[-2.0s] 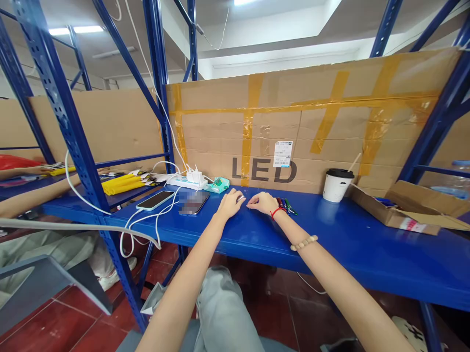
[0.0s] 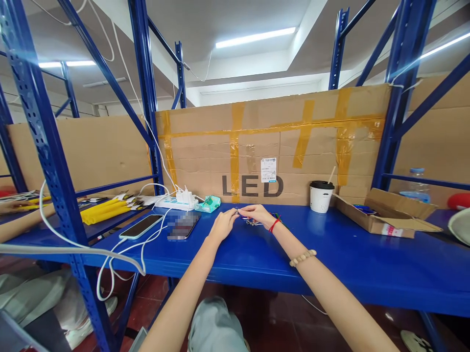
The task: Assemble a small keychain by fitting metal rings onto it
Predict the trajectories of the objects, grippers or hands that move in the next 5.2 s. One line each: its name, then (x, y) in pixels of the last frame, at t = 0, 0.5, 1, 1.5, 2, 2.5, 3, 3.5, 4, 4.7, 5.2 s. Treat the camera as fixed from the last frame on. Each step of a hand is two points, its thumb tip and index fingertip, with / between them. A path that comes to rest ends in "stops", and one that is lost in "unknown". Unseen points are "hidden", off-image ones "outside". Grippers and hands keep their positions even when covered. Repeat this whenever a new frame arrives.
small purple keychain: (236, 212) (243, 218) (244, 216) (240, 211) (240, 212) (241, 214) stops
left hand: (237, 213)/(239, 216) (243, 219)/(244, 221) (242, 216)/(243, 217) (239, 212)/(243, 210) (239, 212)/(243, 211) (242, 215)/(244, 217) (243, 216)/(246, 217) (241, 220)/(245, 221) (239, 215)/(242, 219) (242, 217)/(245, 219) (245, 219)/(247, 223)
right hand: (237, 212)/(237, 212) (244, 218)/(245, 219) (242, 216)/(244, 220) (242, 211)/(243, 209) (242, 211)/(243, 211) (242, 213)/(244, 214) (244, 215)/(246, 215) (243, 219)/(244, 221) (241, 215)/(244, 216) (243, 216)/(245, 215) (244, 217)/(247, 217)

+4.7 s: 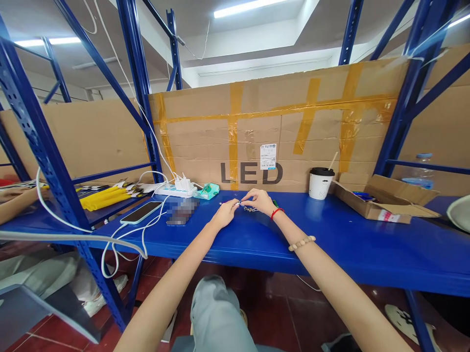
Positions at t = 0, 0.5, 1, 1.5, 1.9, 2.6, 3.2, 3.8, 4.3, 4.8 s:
right hand: (241, 203)/(242, 201) (241, 203)/(244, 204) (243, 205)/(245, 206) (242, 206)/(244, 206) (243, 207)/(244, 207) (240, 211)/(243, 210) (240, 205)/(242, 205) (250, 193)/(250, 195) (253, 208)/(259, 209) (261, 216)/(262, 210)

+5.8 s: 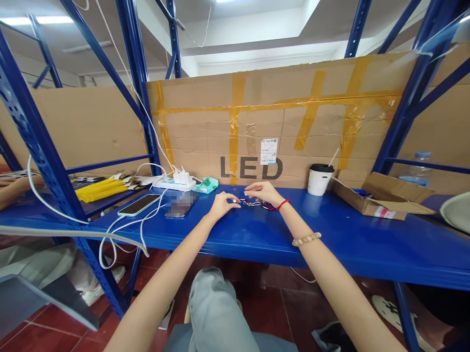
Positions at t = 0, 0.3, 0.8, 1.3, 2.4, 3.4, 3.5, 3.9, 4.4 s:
right hand: (245, 194)/(245, 191) (238, 197)/(237, 192) (237, 200)/(238, 197) (243, 188)/(242, 187) (253, 192)/(254, 192) (256, 185)/(254, 182) (256, 185)/(255, 182) (253, 185)/(250, 186) (250, 186)/(248, 187)

